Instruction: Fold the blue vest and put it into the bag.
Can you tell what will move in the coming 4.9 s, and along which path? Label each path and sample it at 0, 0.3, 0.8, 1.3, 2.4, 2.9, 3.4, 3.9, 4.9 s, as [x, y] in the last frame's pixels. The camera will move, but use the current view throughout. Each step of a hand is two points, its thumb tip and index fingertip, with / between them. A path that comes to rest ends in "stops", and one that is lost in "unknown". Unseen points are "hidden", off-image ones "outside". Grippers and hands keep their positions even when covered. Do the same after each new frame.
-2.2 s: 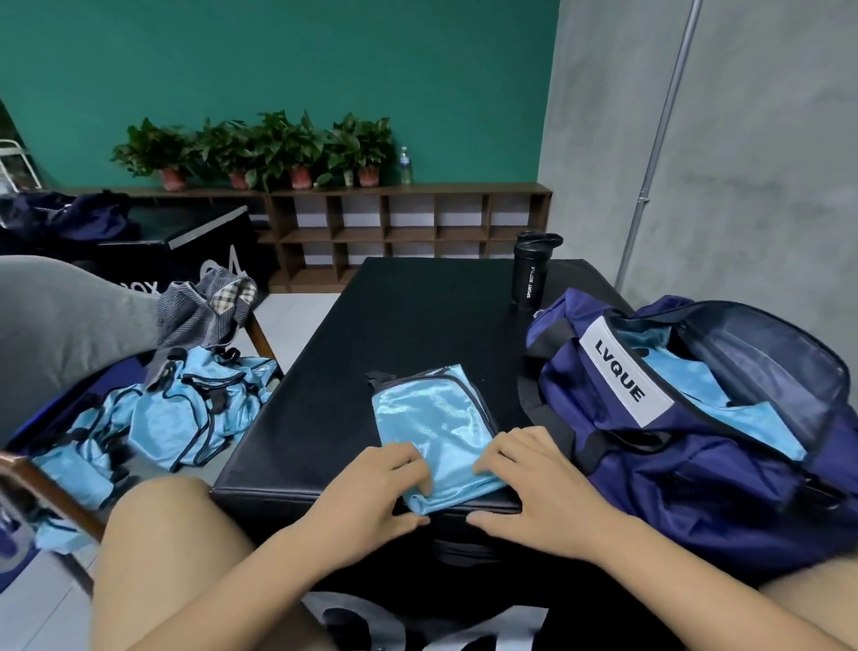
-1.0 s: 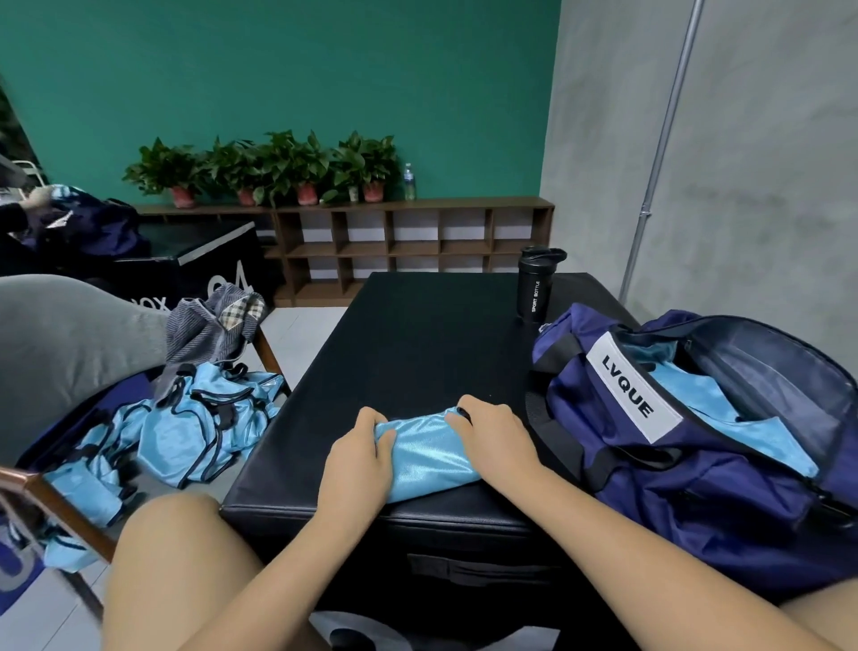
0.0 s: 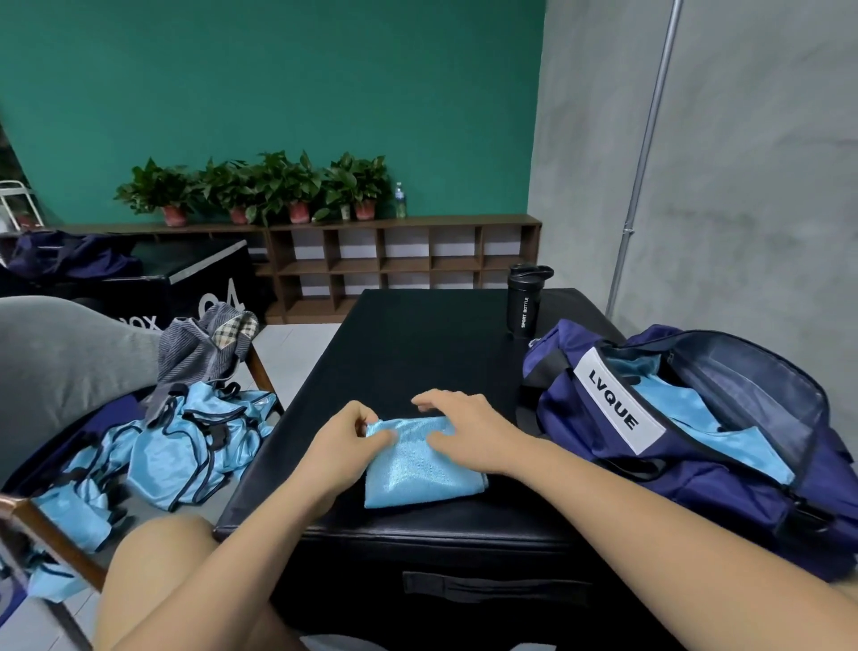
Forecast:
light blue vest with black trim: [421, 464] [453, 427] [678, 328] [714, 356] [639, 362] [631, 395] [644, 379] stops
light blue vest with black trim: [80, 499] [80, 499] [80, 499] [80, 499] [80, 499] [80, 499] [80, 499] [80, 499] [59, 484]
left hand: [393, 432]/[376, 433] [435, 383]/[418, 380] [578, 313]/[566, 303] [606, 337]/[600, 323] [588, 335]/[590, 342] [583, 351]/[584, 355] [546, 353]/[528, 370] [395, 411]/[382, 427] [145, 511]/[124, 503]
right hand: [434, 438]/[417, 403] [438, 412]/[427, 372] [628, 308]/[623, 286] [681, 336]/[681, 325] [608, 395]/[589, 372] [588, 373]/[594, 367] [600, 353]/[610, 367] [434, 371]/[456, 387] [338, 459]/[341, 438]

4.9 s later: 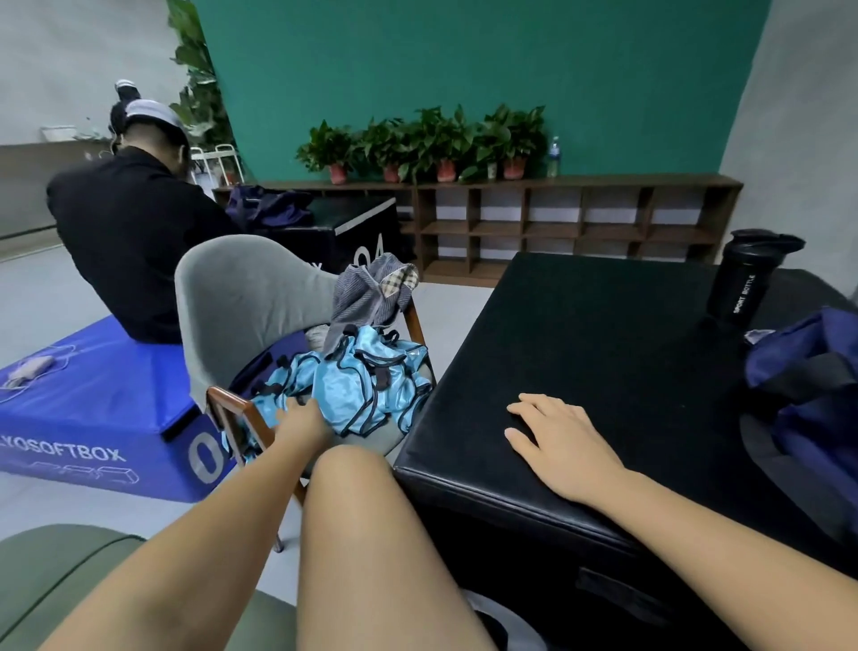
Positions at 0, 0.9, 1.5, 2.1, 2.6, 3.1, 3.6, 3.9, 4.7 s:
light blue vest with black trim: [279, 396] [294, 406] [308, 353] [548, 323] [633, 313] [659, 329] [612, 382] [674, 392] [764, 400]
left hand: [326, 431]/[309, 420] [295, 394]/[292, 395] [316, 211]/[331, 201] [572, 129]/[584, 131] [590, 250]/[591, 229] [504, 349]/[497, 352] [573, 243]/[576, 247] [646, 239]/[628, 243] [550, 275]/[552, 243]
right hand: [513, 427]/[512, 405] [516, 426]/[513, 405] [518, 376]/[513, 357] [596, 172]/[606, 165] [766, 104]/[757, 125] outside [669, 227]/[682, 220] [618, 269]/[632, 246] [812, 277]/[817, 262]

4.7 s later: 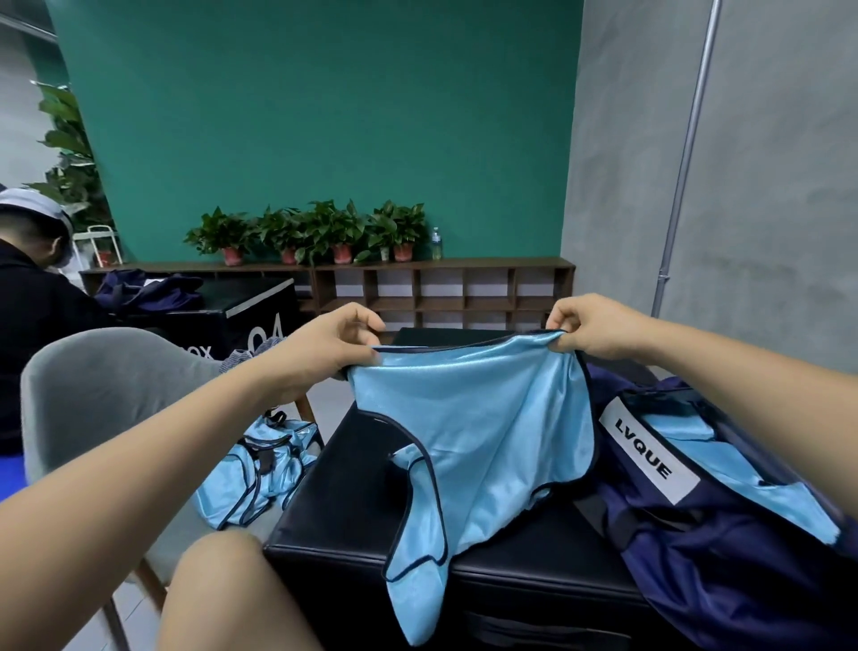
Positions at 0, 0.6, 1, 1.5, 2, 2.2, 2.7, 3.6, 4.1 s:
light blue vest with black trim: [469, 436] [458, 463] [462, 461] [474, 469] [494, 447] [495, 447] [491, 445] [474, 422] [448, 377]
left hand: [380, 359]/[382, 334] [449, 323]/[444, 319] [433, 328]/[422, 335] [451, 307]/[449, 329] [438, 469]/[428, 466] [442, 486]/[446, 512] [443, 572]/[445, 539] [309, 337]/[309, 329] [289, 161]/[281, 146]
right hand: [552, 349]/[553, 339] [432, 348]/[449, 360] [472, 365]/[490, 370] [446, 324]/[447, 345] [503, 247]/[514, 264] [512, 245]/[523, 261] [512, 242]/[524, 260] [540, 199]/[550, 213] [574, 105]/[565, 112]

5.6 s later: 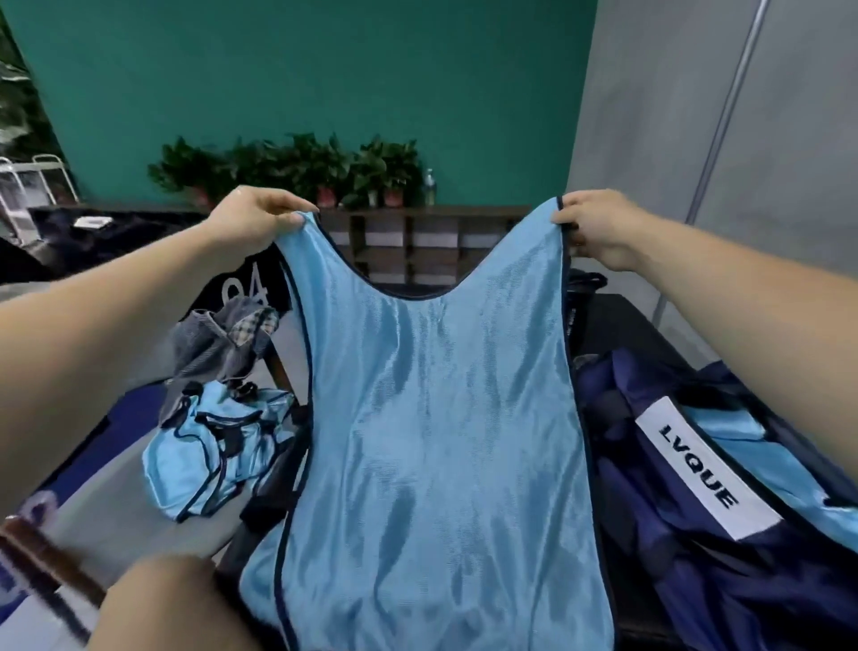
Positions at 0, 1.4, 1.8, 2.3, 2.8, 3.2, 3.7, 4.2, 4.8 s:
light blue vest with black trim: [436, 463] [431, 465] [431, 465] [431, 465] [431, 465] [436, 463] [431, 463] [420, 475] [421, 479]
left hand: [307, 217]/[314, 214] [360, 327]/[354, 317] [356, 369]/[351, 362] [329, 468]/[330, 459] [312, 535]/[284, 546] [302, 557]/[288, 569] [267, 548]/[266, 560] [238, 572]/[225, 557] outside/[512, 590]
right hand: [555, 223]/[546, 221] [513, 313]/[517, 313] [490, 329]/[492, 328] [497, 455]/[489, 443] [573, 513]/[572, 505] [567, 524]/[593, 521] [596, 528]/[599, 533] [568, 540]/[576, 539] [576, 550]/[574, 559]

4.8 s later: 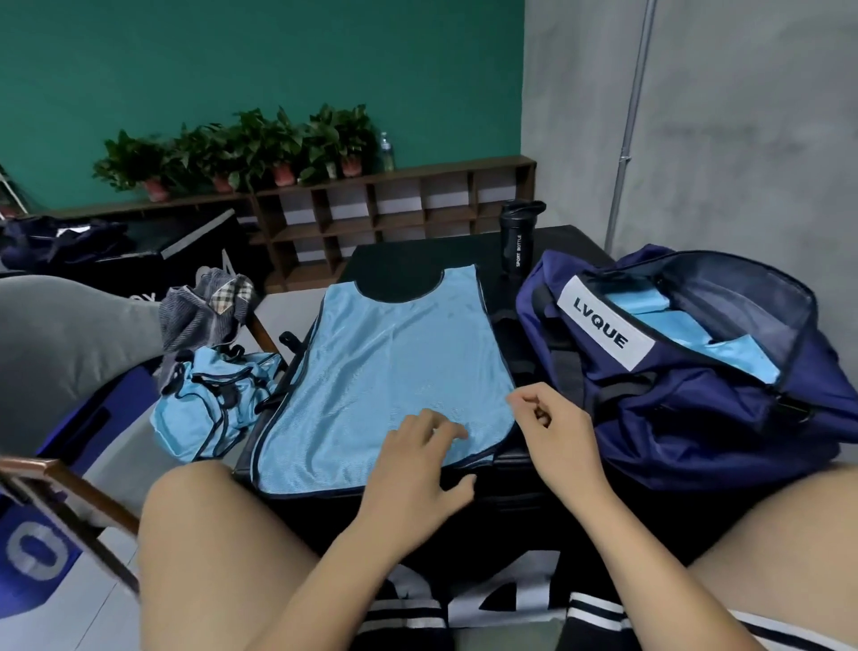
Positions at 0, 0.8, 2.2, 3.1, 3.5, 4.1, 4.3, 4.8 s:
light blue vest with black trim: [391, 383] [391, 380] [394, 380] [410, 386] [409, 385] [401, 350] [394, 347] [387, 363]
left hand: [473, 478]/[466, 440] [474, 429]/[458, 442] [389, 340]/[390, 339] [343, 288]/[342, 282] [343, 288]/[338, 288] [329, 230]/[323, 229] [321, 231]/[313, 234] [298, 304]/[290, 306]
right hand: [514, 405]/[511, 409] [478, 441]/[489, 405] [473, 305]/[466, 309] [464, 268]/[464, 267] [470, 275]/[469, 276] [454, 225]/[457, 219] [447, 232]/[453, 225] [454, 299]/[452, 293]

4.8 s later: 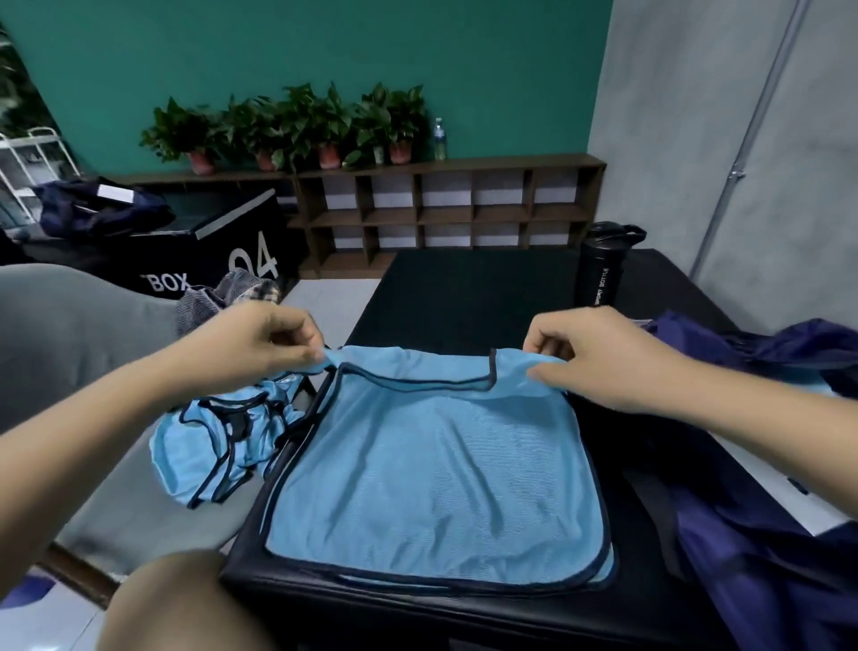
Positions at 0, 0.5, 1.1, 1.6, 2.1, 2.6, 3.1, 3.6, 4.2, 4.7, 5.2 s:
light blue vest with black trim: [436, 456] [440, 469] [442, 470] [434, 468] [446, 458] [458, 436] [473, 410] [484, 398] [477, 394] [451, 398] [451, 399]
left hand: [326, 358]/[315, 360] [306, 499]/[291, 497] [291, 549]/[293, 542] [288, 492]/[268, 496] [322, 395]/[300, 402] [398, 341]/[390, 338] [413, 322]/[410, 315] [491, 417]/[494, 411] [493, 502]/[489, 488] [427, 484]/[429, 477] [428, 506]/[430, 480]
right hand: [537, 375]/[537, 369] [571, 514]/[570, 517] [576, 555]/[581, 559] [638, 534]/[598, 510] [529, 572]/[528, 574] [508, 557]/[501, 513] [535, 501]/[545, 489] [535, 491]/[540, 482] [521, 516]/[517, 488] [558, 496]/[547, 455] [545, 498]/[542, 496]

